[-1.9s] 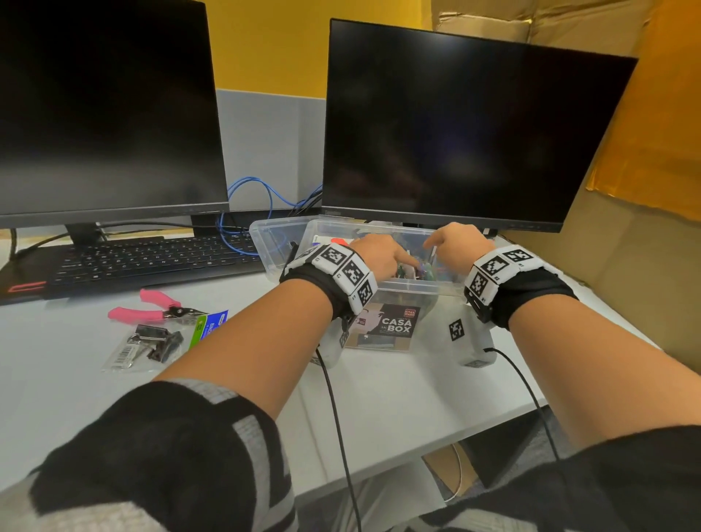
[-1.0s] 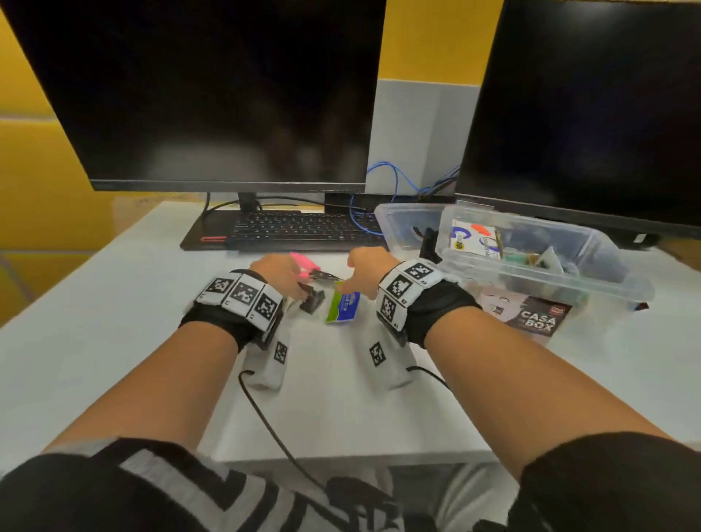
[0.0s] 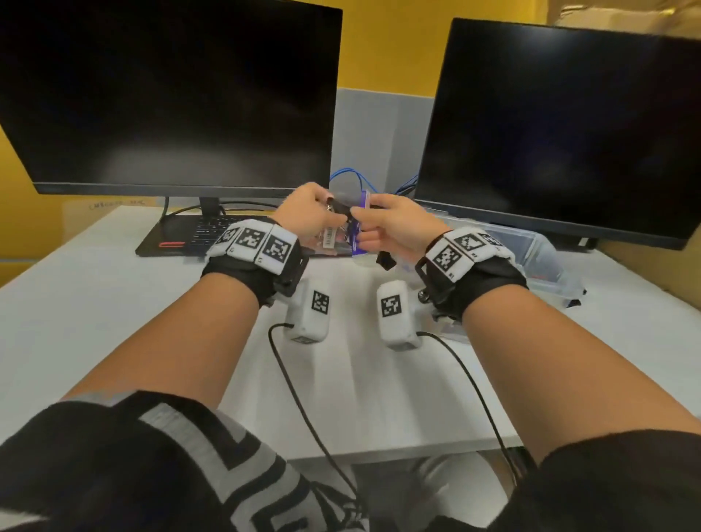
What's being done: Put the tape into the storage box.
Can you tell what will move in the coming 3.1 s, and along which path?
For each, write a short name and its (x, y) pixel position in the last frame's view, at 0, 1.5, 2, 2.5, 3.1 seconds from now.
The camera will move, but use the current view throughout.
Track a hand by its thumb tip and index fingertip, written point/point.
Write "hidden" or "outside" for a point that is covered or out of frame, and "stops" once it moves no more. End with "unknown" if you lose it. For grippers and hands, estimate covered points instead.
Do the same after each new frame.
packet of binder clips with blue-green label: (346, 227) (500, 245) (513, 249) (502, 266) (507, 278)
left hand: (348, 221)/(339, 212) (441, 241)/(438, 222) (471, 250)/(473, 240) (470, 245)/(471, 238) (461, 251)/(462, 252)
right hand: (348, 216)/(351, 213) (510, 222)/(516, 220) (519, 234)/(514, 210) (514, 258)/(505, 244) (505, 248)/(490, 249)

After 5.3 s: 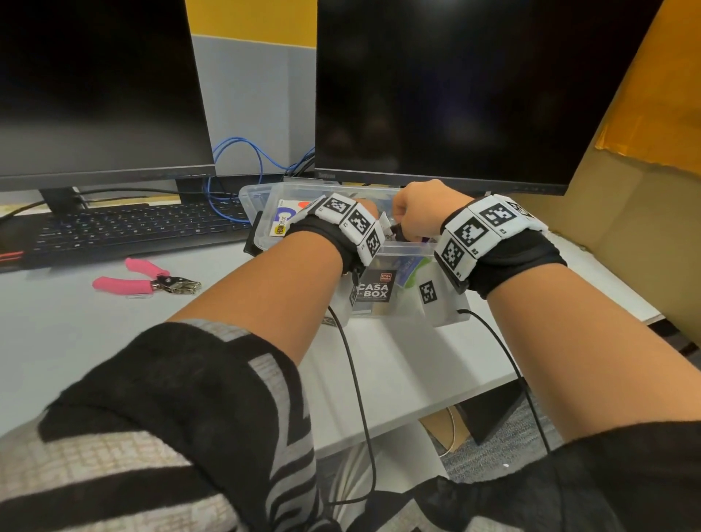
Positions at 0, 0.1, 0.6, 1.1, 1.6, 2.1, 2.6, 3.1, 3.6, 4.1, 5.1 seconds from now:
packet of binder clips with blue-green label: (410, 258) (410, 259) (408, 266) (394, 279) (392, 283) (390, 296) stops
pink-handled hole punch: (147, 281) (147, 281) (147, 281) (147, 281) (147, 281) (147, 281) (147, 281) (147, 281) (129, 280) (139, 276) (363, 159)
left hand: (365, 243)/(361, 230) (367, 240)/(362, 234) (363, 240)/(363, 239) (365, 239)/(363, 235) (373, 239)/(365, 235) (332, 202)/(340, 193) (265, 175)/(283, 166) (213, 305)/(195, 300) (208, 298)/(187, 275) (190, 290)/(187, 294) (365, 108)/(345, 83)
right hand: (407, 222)/(397, 222) (406, 221)/(399, 220) (393, 227)/(397, 230) (389, 243)/(394, 233) (383, 244)/(393, 251) (373, 234)/(391, 244) (380, 234)/(383, 242) (378, 234)/(381, 246) (374, 240)/(380, 252) (369, 234)/(380, 252) (376, 181)/(385, 154)

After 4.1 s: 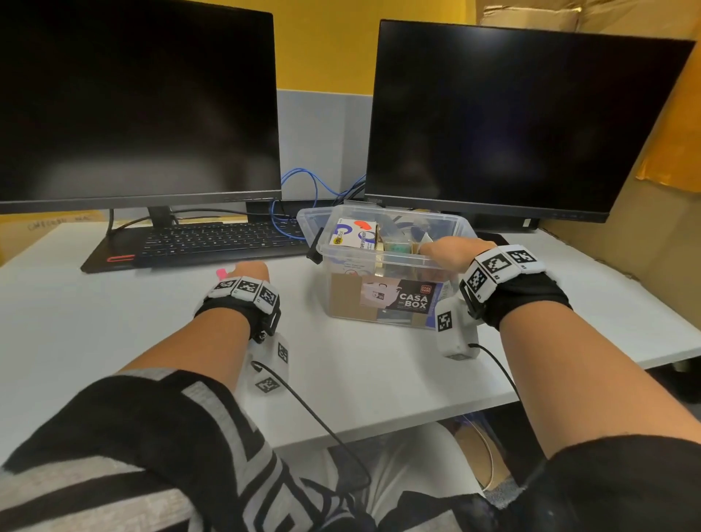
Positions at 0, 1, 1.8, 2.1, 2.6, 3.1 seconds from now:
clear plastic storage box: (392, 274) (392, 274) (392, 274) (392, 274) (392, 272) (365, 263)
pink-handled hole punch: (228, 273) (411, 186) (427, 249) (434, 251) (404, 244) (404, 244)
left hand: (260, 290)/(258, 293) (416, 144)/(400, 125) (393, 234)/(371, 229) (390, 233)/(370, 232) (378, 239)/(357, 230) (345, 227)/(323, 224)
right hand: (414, 248)/(423, 265) (422, 202)/(430, 180) (433, 239)/(429, 245) (449, 232)/(446, 245) (443, 239)/(445, 219) (423, 218)/(405, 209)

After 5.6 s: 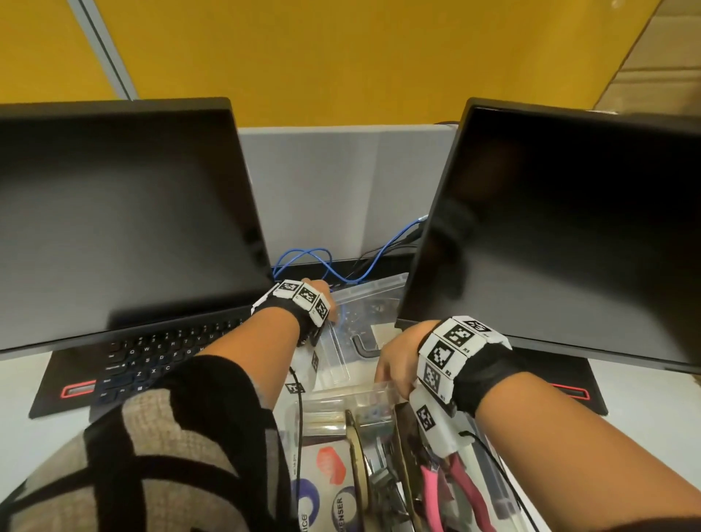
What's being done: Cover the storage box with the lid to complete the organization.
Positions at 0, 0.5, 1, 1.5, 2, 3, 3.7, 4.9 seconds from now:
clear lid with black handle: hidden (355, 318) (322, 340) (333, 369) (368, 442) (264, 423) (169, 420) (169, 420)
right hand: (403, 394)/(383, 382) (406, 392)/(385, 377) (381, 373)/(387, 340) (414, 337)/(456, 281) (461, 333)/(447, 360) (335, 354)/(327, 350) (338, 350)/(338, 355) (374, 443)/(370, 421)

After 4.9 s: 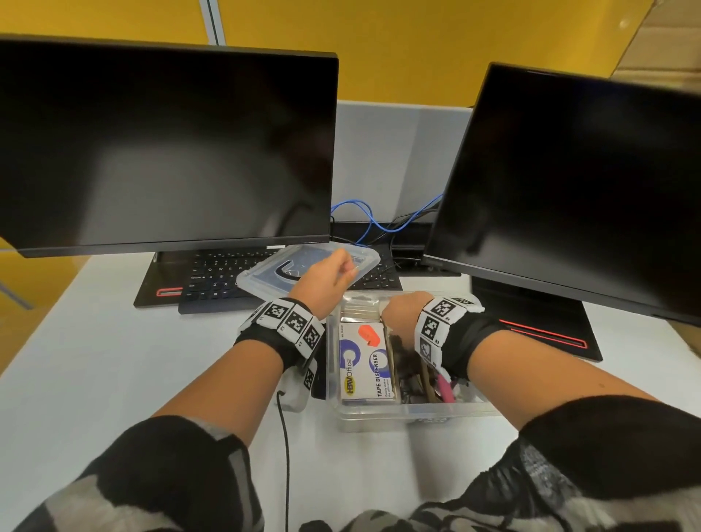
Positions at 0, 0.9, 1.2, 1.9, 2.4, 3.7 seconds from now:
small case of colored paper clips: hidden (365, 264) (354, 273) (343, 248) (342, 246) (342, 254)
left hand: (354, 267)/(349, 273) (363, 240)/(372, 258) (357, 275)/(355, 265) (326, 209)/(358, 246) (348, 275)/(345, 242) (339, 281)/(345, 245)
right hand: (399, 339)/(397, 328) (386, 256)/(370, 250) (371, 268)/(359, 243) (348, 257)/(347, 221) (347, 264)/(337, 229) (373, 218)/(362, 201)

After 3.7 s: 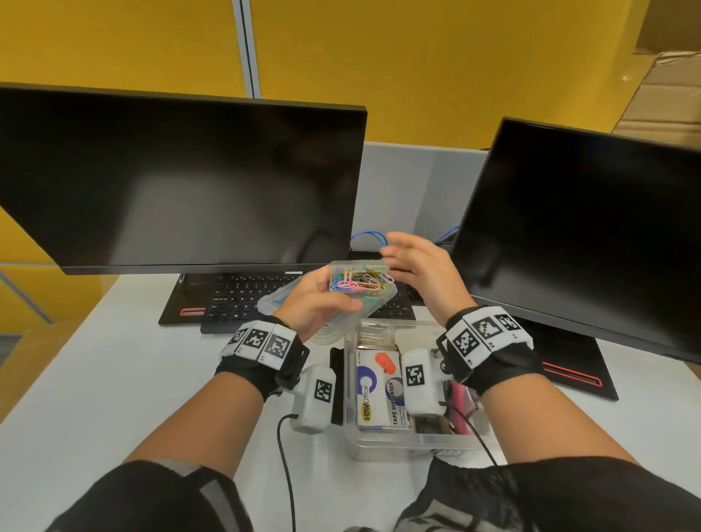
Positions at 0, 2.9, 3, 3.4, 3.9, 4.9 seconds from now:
small case of colored paper clips: (361, 283) (388, 274) (388, 276) (388, 278) (383, 280) (381, 286)
left hand: (360, 310)/(366, 275) (388, 301)/(388, 268) (388, 301)/(387, 269) (389, 303)/(389, 271) (382, 306)/(383, 273) (381, 311)/(381, 281)

